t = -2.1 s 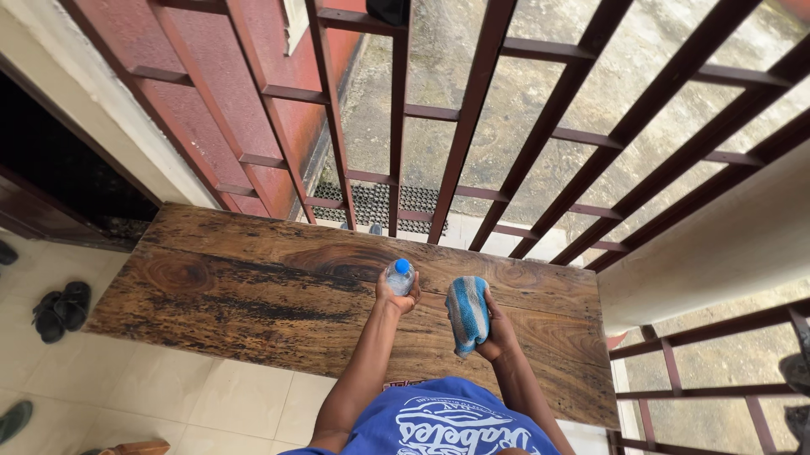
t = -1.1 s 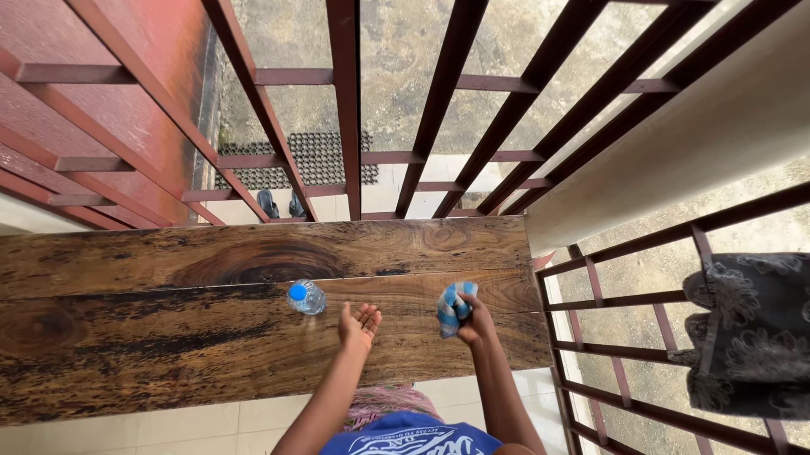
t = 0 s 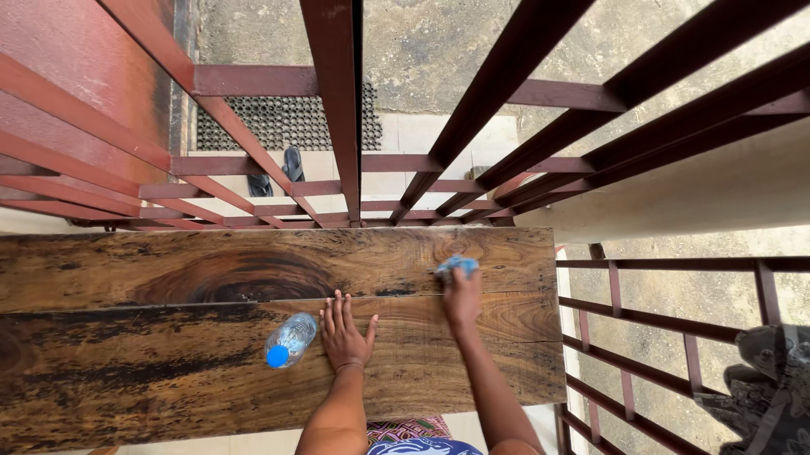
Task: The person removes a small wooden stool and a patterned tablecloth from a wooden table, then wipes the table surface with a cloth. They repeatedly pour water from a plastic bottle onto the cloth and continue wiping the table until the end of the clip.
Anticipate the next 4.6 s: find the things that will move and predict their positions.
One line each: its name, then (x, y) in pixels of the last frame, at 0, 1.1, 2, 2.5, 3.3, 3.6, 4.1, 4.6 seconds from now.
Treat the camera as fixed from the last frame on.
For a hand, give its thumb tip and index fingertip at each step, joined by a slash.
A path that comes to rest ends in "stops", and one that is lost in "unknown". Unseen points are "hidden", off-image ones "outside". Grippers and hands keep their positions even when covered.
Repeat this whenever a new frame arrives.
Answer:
blue and grey striped cloth: (457, 267) (385, 250) (426, 254) (411, 278) (497, 219) (454, 239) (520, 249) (559, 254)
right hand: (449, 279)/(451, 269) (382, 267)/(384, 253) (418, 263)/(420, 256) (406, 294)/(406, 281) (486, 224)/(491, 216) (446, 249)/(451, 239) (507, 250)/(523, 240) (550, 248)/(562, 246)

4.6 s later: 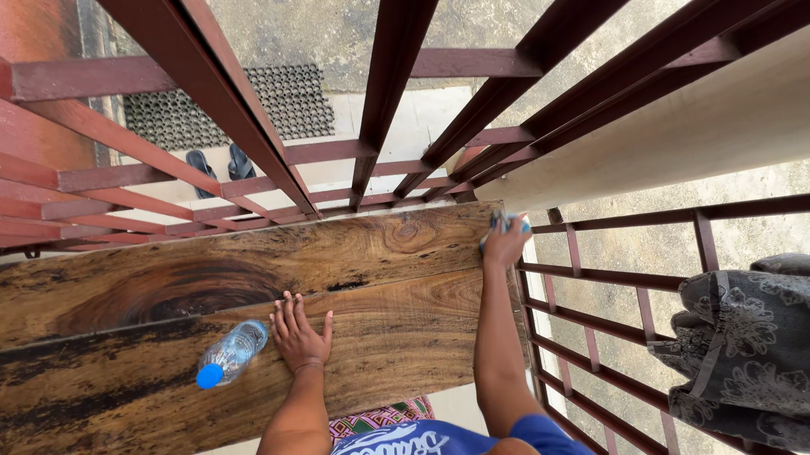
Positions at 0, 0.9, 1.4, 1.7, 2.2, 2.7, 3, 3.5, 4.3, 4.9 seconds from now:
blue and grey striped cloth: (506, 227) (432, 229) (440, 239) (345, 282) (357, 231) (391, 233) (326, 270) (385, 241) (316, 252) (325, 227)
left hand: (329, 311)/(296, 294) (331, 315)/(298, 296) (329, 317)/(295, 300) (330, 320)/(296, 302) (334, 321)/(299, 303) (335, 321)/(301, 303) (336, 324)/(303, 304) (316, 362)/(307, 353) (228, 339)/(181, 337) (224, 337)/(178, 335)
right hand: (497, 223)/(509, 220) (423, 236)/(431, 227) (429, 249)/(439, 236) (343, 295)/(342, 284) (352, 245)/(352, 232) (384, 245)/(389, 231) (329, 283)/(324, 272) (374, 243)/(382, 237) (309, 261)/(319, 249) (318, 237)/(323, 224)

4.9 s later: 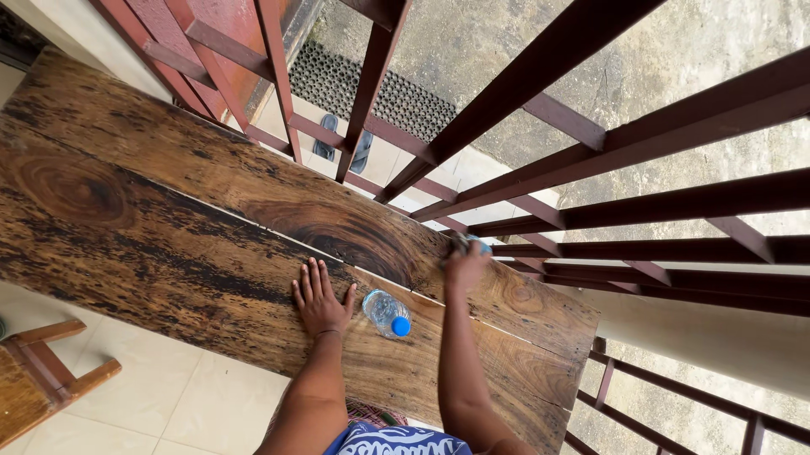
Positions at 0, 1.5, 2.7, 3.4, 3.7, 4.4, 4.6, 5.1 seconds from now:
clear plastic water bottle with blue cap: (386, 313) (386, 313) (386, 313) (372, 299) (380, 310) (394, 347) (402, 358) (428, 392)
blue and grey striped cloth: (471, 245) (399, 247) (427, 332) (454, 347) (450, 361) (440, 399) (437, 394) (433, 390)
left hand: (353, 284)/(319, 259) (348, 282)/(315, 257) (349, 279)/(314, 252) (357, 262)/(382, 281) (373, 264)/(388, 267) (393, 290)/(386, 267) (400, 299)/(380, 269) (419, 325)/(405, 281)
right hand: (460, 249)/(470, 242) (394, 264)/(393, 250) (428, 312)/(429, 301) (475, 336)/(463, 323) (476, 348)/(452, 340) (471, 370)/(443, 371) (467, 364)/(440, 367) (464, 359)/(439, 352)

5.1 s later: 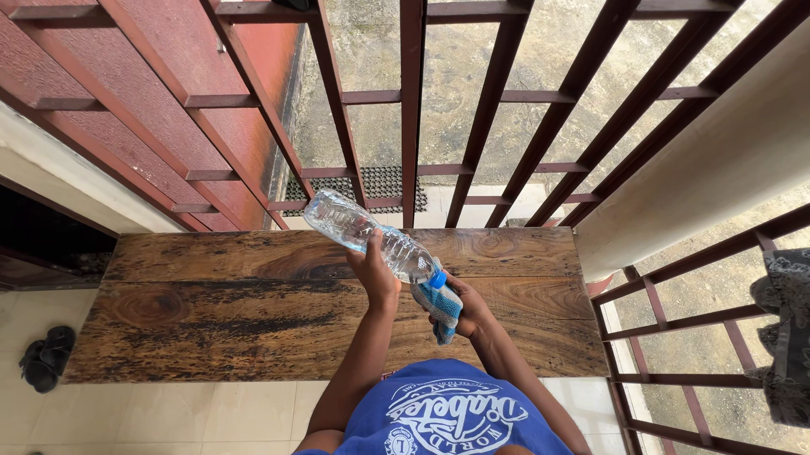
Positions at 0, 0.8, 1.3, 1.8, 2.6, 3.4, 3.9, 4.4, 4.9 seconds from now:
clear plastic water bottle with blue cap: (373, 239) (381, 246) (397, 270) (392, 278) (403, 283) (413, 276) stops
blue and grey striped cloth: (438, 305) (441, 312) (458, 319) (470, 327) (538, 318) (580, 299) (590, 254) (592, 227) (601, 239)
left hand: (376, 233)/(363, 219) (380, 239)/(375, 230) (390, 255)/(399, 257) (386, 270)/(412, 274) (380, 292)/(411, 286) (496, 277)/(481, 271) (512, 277)/(491, 257) stops
right hand: (447, 272)/(429, 277) (450, 282)/(431, 289) (475, 290)/(449, 299) (483, 303)/(462, 307) (548, 299)/(529, 299) (590, 283)/(578, 286) (576, 253)/(590, 250) (579, 230)/(584, 226) (591, 242)/(596, 236)

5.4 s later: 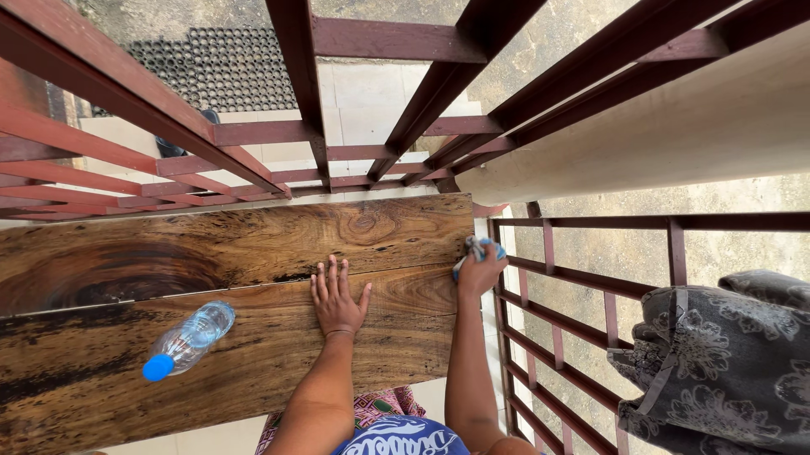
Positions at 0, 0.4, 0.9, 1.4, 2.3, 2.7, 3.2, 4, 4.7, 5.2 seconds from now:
blue and grey striped cloth: (481, 253) (479, 247) (474, 217) (477, 221) (433, 201) (465, 201) (431, 248) (427, 208) (392, 201) (409, 206)
right hand: (472, 257)/(480, 248) (473, 249)/(483, 241) (458, 230)/(464, 221) (468, 226)/(474, 215) (427, 215)/(429, 202) (454, 211)/(460, 200) (431, 263)/(428, 249) (417, 220)/(418, 205) (387, 219)/(384, 204) (406, 220)/(405, 206)

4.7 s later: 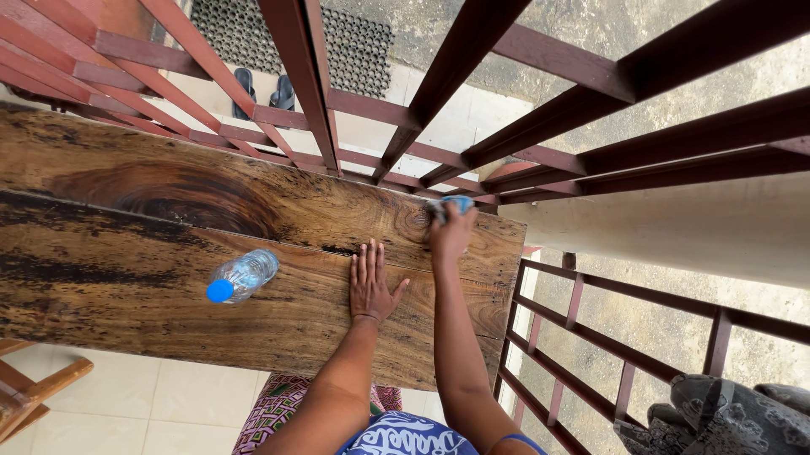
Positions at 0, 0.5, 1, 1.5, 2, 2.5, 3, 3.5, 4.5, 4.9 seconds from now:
blue and grey striped cloth: (452, 206) (467, 216) (444, 255) (435, 249) (505, 227) (530, 260) (512, 292) (475, 240) (484, 245) (425, 260)
left hand: (408, 278)/(379, 243) (409, 278)/(379, 242) (410, 279)/(393, 243) stops
right hand: (441, 221)/(443, 207) (459, 228)/(463, 215) (442, 267)/(440, 254) (426, 264)/(430, 250) (493, 236)/(500, 228) (524, 250)/(533, 252) (509, 289)/(522, 287) (463, 253)/(470, 239) (472, 250)/(479, 242) (416, 274)/(423, 262)

